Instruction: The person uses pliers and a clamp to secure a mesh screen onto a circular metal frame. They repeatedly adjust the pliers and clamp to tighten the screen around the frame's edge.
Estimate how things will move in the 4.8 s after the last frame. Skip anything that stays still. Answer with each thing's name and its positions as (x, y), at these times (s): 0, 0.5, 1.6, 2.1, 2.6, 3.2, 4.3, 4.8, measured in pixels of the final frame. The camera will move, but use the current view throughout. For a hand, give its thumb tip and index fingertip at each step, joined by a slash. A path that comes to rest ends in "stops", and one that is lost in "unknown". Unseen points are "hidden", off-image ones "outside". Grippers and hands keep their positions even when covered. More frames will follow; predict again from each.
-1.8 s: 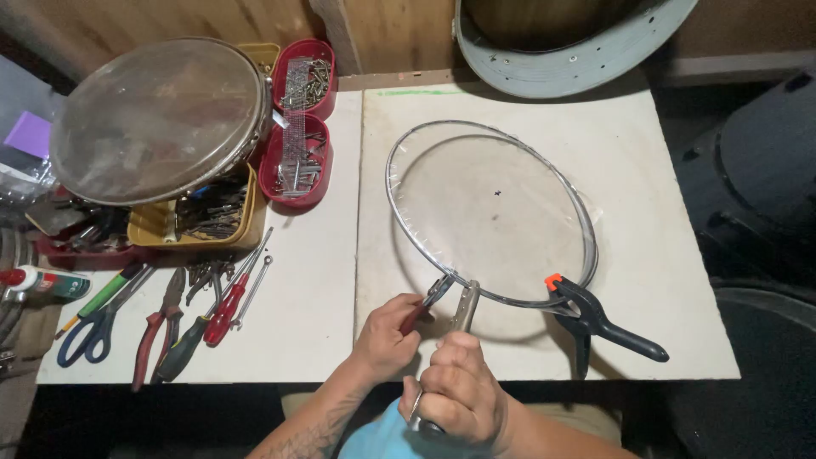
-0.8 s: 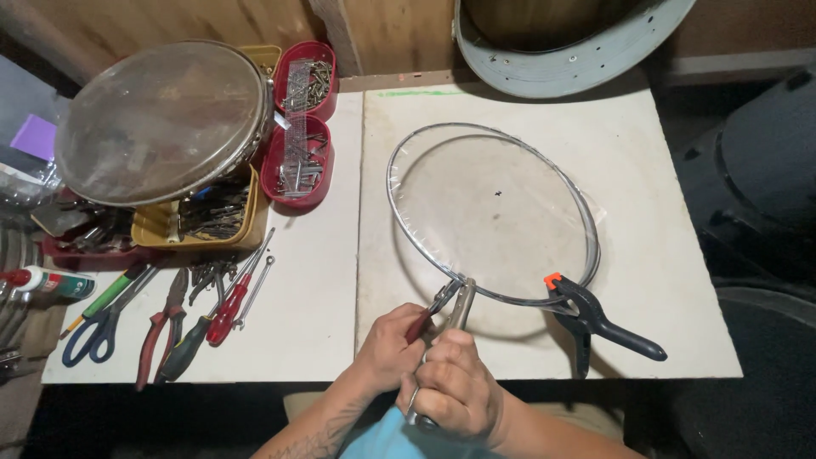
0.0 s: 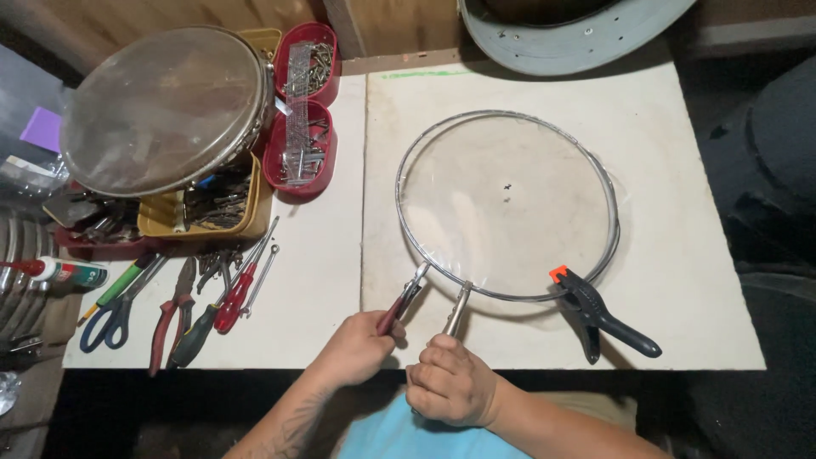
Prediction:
red-handled slip-joint pliers: (402, 302) (408, 307) (419, 311) (416, 310) (419, 316) (413, 315) (404, 310) (406, 312)
silver locking pliers: (447, 335) (451, 335) (458, 350) (452, 341) (450, 338) (446, 342) stops
left hand: (384, 341)/(401, 339) (386, 345)/(406, 342) (402, 338)/(424, 314) (395, 343)/(407, 337) (399, 349)/(413, 345) (385, 348)/(387, 348) (388, 354)/(379, 346) (376, 350)/(379, 350)
right hand: (408, 368)/(417, 387) (410, 375)/(419, 394) (408, 402)/(430, 428) (403, 385)/(415, 408) (400, 383)/(411, 401) stops

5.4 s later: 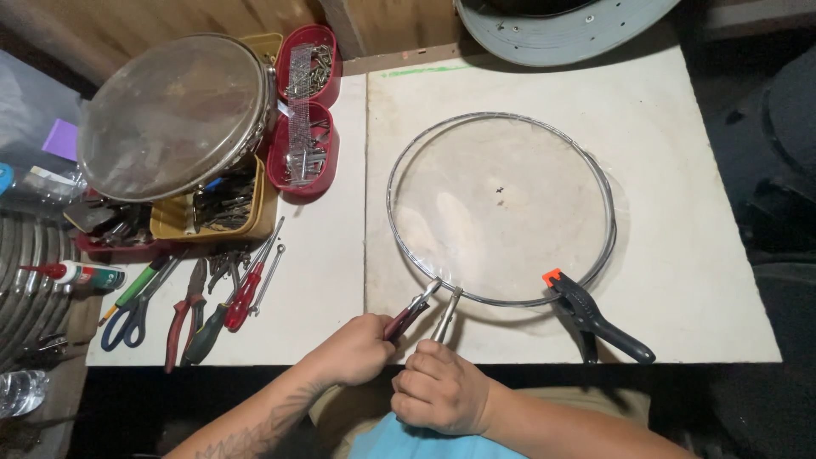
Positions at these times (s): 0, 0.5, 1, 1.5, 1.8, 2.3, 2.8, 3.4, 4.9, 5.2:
round metal hoop with clear film: (498, 209) (499, 210) (490, 214) (493, 209) (490, 209) (503, 191) (505, 184) (497, 181) (498, 186) (497, 188)
red-handled slip-joint pliers: (409, 314) (413, 316) (423, 317) (426, 311) (432, 314) (385, 287) (351, 284) stops
silver locking pliers: (439, 339) (445, 346) (453, 361) (453, 354) (451, 352) (453, 320) (438, 309) (416, 302) (461, 322) (462, 324)
black spring clamp with orange tips: (588, 315) (594, 322) (595, 328) (595, 322) (594, 322) (598, 294) (587, 284) (568, 284) stops
left hand: (382, 350)/(388, 351) (389, 349)/(396, 344) (412, 339)/(423, 330) (416, 336)/(436, 312) (417, 341)/(431, 301) (367, 316)/(363, 299) (442, 312)/(436, 337) (411, 340)/(424, 334) (453, 377)/(480, 320) (455, 379)/(482, 329)
right hand: (396, 385)/(401, 398) (395, 388)/(409, 407) (400, 414)/(432, 439) (397, 404)/(425, 429) (396, 408)/(420, 427) (408, 358)/(419, 371) (413, 349)/(414, 347) (491, 269)/(496, 264) (499, 251)/(510, 262) (497, 254)/(505, 262)

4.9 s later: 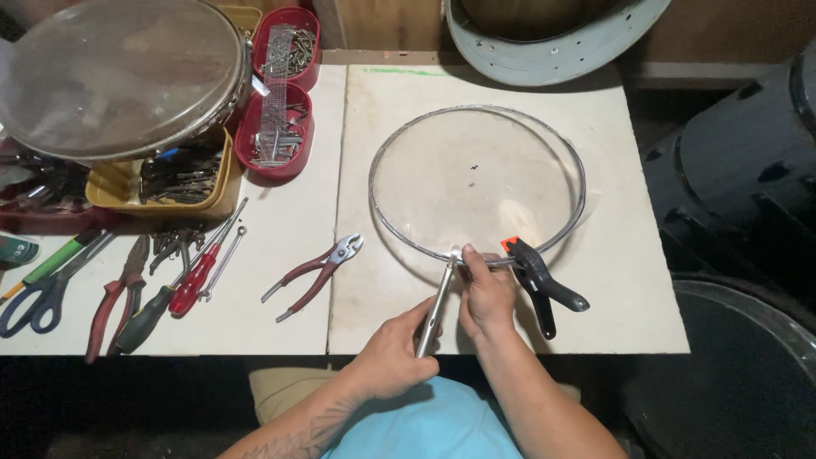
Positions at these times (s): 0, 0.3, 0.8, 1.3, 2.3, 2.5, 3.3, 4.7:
red-handled slip-joint pliers: (319, 272) (319, 272) (319, 272) (319, 272) (319, 272) (319, 272) (319, 272) (337, 270)
black spring clamp with orange tips: (539, 278) (537, 280) (527, 288) (526, 288) (526, 288) (525, 289) stops
left hand: (426, 362)/(452, 309) (428, 364)/(454, 317) (423, 361)/(449, 316) (424, 368)/(449, 323) (430, 358)/(448, 335) (429, 358)/(444, 340) (430, 347)/(417, 352) (339, 295)/(335, 296)
right hand: (468, 248)/(478, 259) (466, 250)/(473, 258) (457, 262)/(459, 280) (456, 265)/(461, 282) (454, 267)/(460, 282) (454, 268)/(458, 285) (439, 364)/(454, 344) (401, 361)/(413, 380)

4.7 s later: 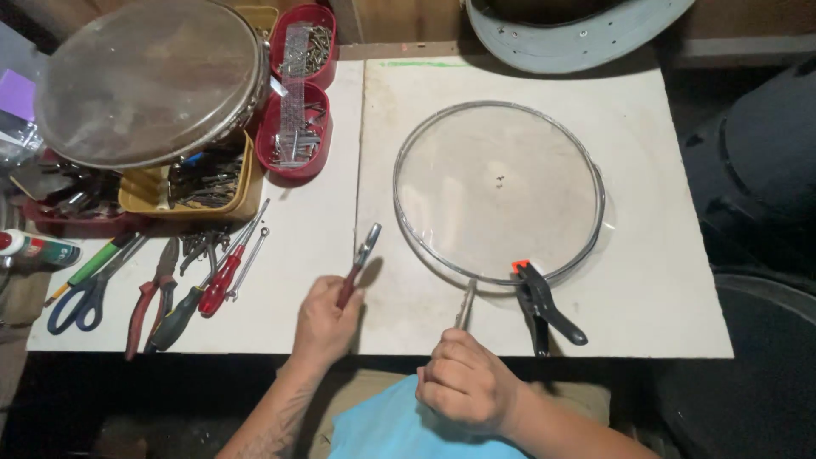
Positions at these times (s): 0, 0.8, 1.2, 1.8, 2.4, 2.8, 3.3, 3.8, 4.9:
red-handled slip-joint pliers: (356, 270) (335, 255) stops
silver locking pliers: (460, 326) (390, 297) (448, 275) (483, 262) (477, 263) (419, 308) (376, 306) (416, 325) (450, 330)
black spring clamp with orange tips: (542, 303) (525, 318) (525, 318) (525, 318) (525, 318) (525, 318) (533, 302) (545, 302) (566, 300)
left hand: (358, 294)/(354, 295) (404, 326)/(406, 318) (438, 312)/(422, 290) (415, 297)/(437, 318) (417, 305)/(408, 284) (427, 358)/(442, 335) (365, 351)/(394, 304) (411, 386)/(431, 308) (435, 388)/(459, 304)
right hand: (418, 368)/(431, 387) (432, 334)/(429, 297) (450, 264)/(456, 258) (494, 248)/(487, 252) (488, 253)/(477, 250) (414, 304)/(415, 290) (468, 276)/(472, 273) (481, 278)/(473, 278) (486, 266)/(486, 279)

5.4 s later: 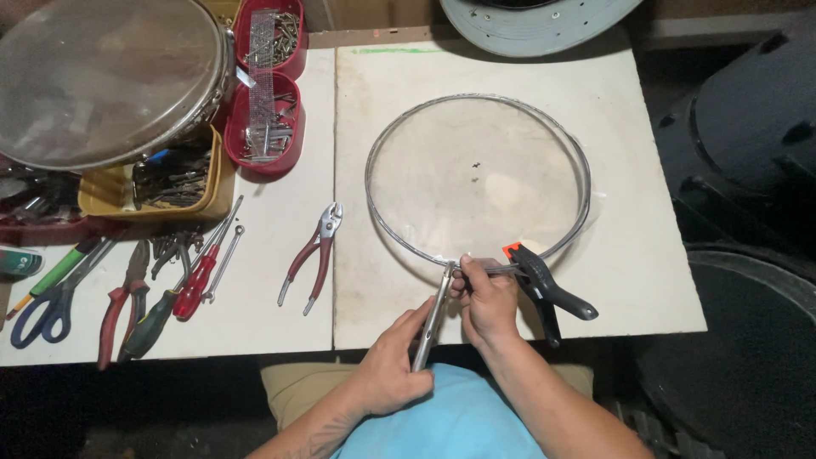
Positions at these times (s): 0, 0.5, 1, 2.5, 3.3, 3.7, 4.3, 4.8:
black spring clamp with orange tips: (542, 284) (540, 286) (541, 286) (533, 297) (535, 303) (531, 305) (542, 300) (542, 304)
left hand: (423, 375)/(437, 293) (421, 377)/(441, 294) (421, 377)/(441, 295) (423, 370)/(446, 309) (427, 376)/(452, 315) (428, 371)/(444, 316) (436, 317)/(425, 337) (328, 279)/(309, 248)
right hand: (464, 255)/(463, 268) (464, 256)/(463, 269) (463, 258)/(463, 271) (459, 272)/(450, 286) (456, 273)/(451, 283) (456, 287)/(449, 307) (399, 365)/(381, 369) (398, 355)/(409, 382)

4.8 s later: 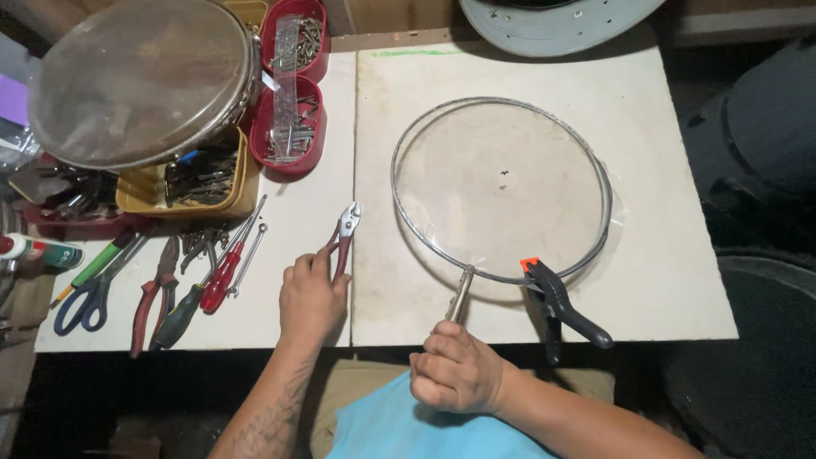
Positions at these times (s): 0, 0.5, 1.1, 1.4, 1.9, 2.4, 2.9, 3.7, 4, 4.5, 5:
red-handled slip-joint pliers: (338, 246) (394, 279) (402, 280) (398, 279) (404, 284) (409, 287) (407, 290) (416, 293) (415, 297) (382, 286) (385, 286)
silver locking pliers: (451, 319) (463, 324) (461, 329) (453, 322) (451, 327) (447, 322) (446, 321) (446, 321) (444, 320) (437, 328) (462, 345)
black spring clamp with orange tips: (557, 303) (574, 308) (572, 314) (565, 313) (562, 317) (558, 317) (554, 319) (552, 317) (547, 313) (538, 317) (561, 325)
left hand: (346, 278)/(328, 247) (384, 307)/(402, 293) (384, 310)/(409, 301) (376, 315)/(378, 321) (389, 313)/(410, 304) (392, 318)/(416, 300) (388, 325)/(388, 330) (395, 323)/(404, 325) (394, 331)/(414, 328) (365, 329)/(380, 326) (375, 310)/(394, 298)
right hand: (413, 353)/(423, 380) (418, 372)/(438, 395) (411, 381)/(432, 405) (406, 369)/(423, 393) (402, 378)/(422, 403) (396, 372)/(419, 397) (397, 370)/(424, 389) (397, 369)/(423, 390) (394, 369)/(410, 384) (400, 369)/(407, 387) (416, 394)/(456, 423)

